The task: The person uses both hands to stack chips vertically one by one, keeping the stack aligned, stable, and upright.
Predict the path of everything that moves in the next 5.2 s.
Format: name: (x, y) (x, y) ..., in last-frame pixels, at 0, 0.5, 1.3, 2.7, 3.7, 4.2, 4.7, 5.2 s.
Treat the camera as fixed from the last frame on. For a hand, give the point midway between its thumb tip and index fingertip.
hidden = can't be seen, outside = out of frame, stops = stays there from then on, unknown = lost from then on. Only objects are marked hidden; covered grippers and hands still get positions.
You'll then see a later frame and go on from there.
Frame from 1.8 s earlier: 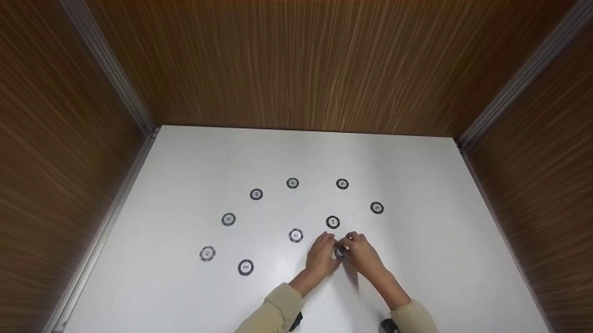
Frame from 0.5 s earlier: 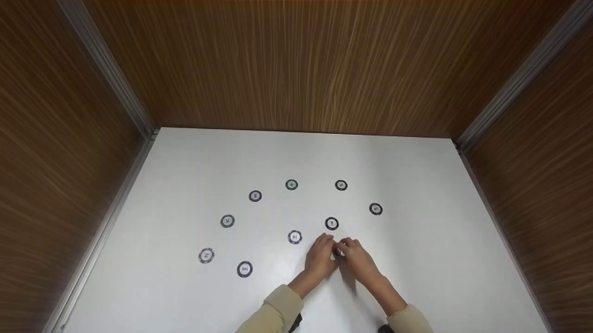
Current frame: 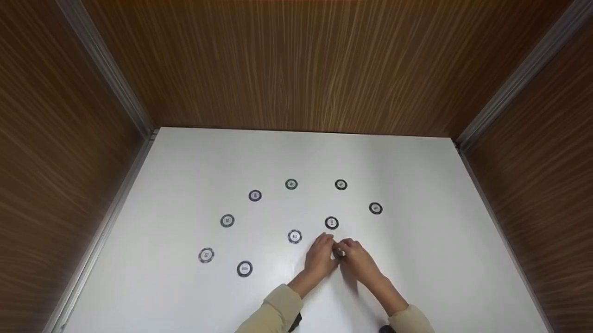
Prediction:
right hand: (342, 248) (343, 249) (341, 249) (377, 209) (375, 207) (376, 207) (376, 210) (376, 214)

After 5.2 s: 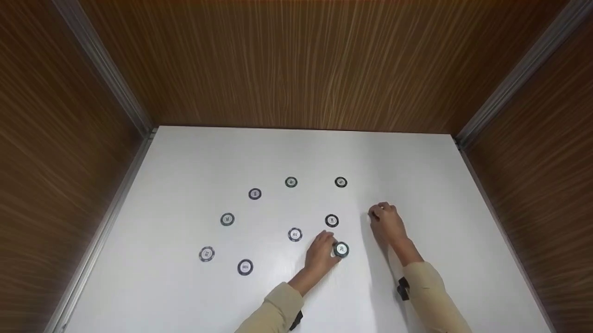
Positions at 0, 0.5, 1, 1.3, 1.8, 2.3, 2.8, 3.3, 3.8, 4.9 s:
black poker chip: (374, 215) (372, 219) (368, 223) (366, 227) (361, 232) (354, 238) (346, 244) (341, 248) stops
right hand: (376, 211) (373, 216) (369, 222) (366, 225) (361, 231) (354, 238) (346, 245) (341, 246) stops

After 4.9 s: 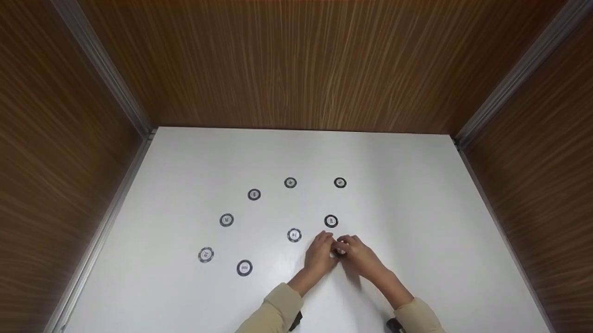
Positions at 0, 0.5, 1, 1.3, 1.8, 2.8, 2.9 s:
right hand: (341, 248) (342, 248) (341, 248) (341, 248) (342, 243) (336, 222) (335, 222)

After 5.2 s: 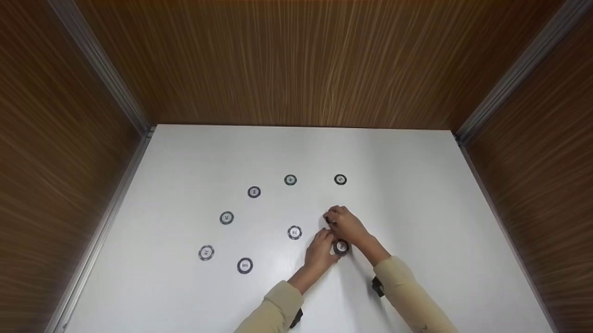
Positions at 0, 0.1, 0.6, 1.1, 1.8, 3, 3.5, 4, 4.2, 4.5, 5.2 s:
black poker chip: (330, 219) (330, 219) (331, 219) (337, 221) (345, 229) (340, 244) stops
right hand: (332, 217) (332, 218) (332, 219) (339, 221) (344, 230) (341, 246) stops

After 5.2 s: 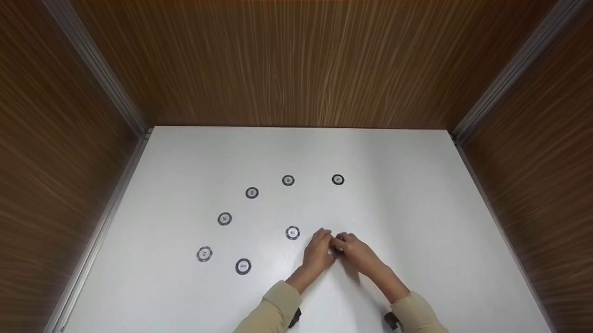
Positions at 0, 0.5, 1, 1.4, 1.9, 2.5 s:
left hand: (340, 245) (338, 242) (336, 242) (331, 238) stops
right hand: (339, 244) (338, 243) (336, 241) (332, 237) (331, 236) (338, 218)

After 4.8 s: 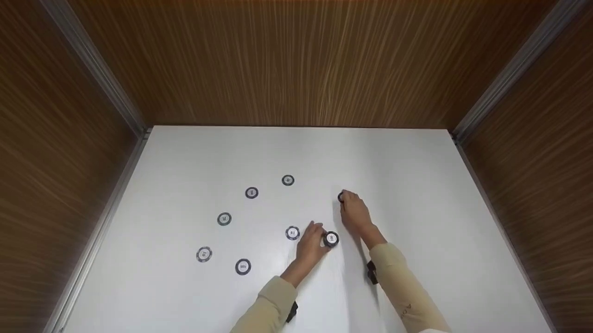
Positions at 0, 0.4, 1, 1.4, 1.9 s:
black poker chip: (342, 197) (340, 199) (344, 200) (346, 202) (338, 212)
right hand: (346, 197) (343, 198) (345, 201) (346, 205) (339, 215)

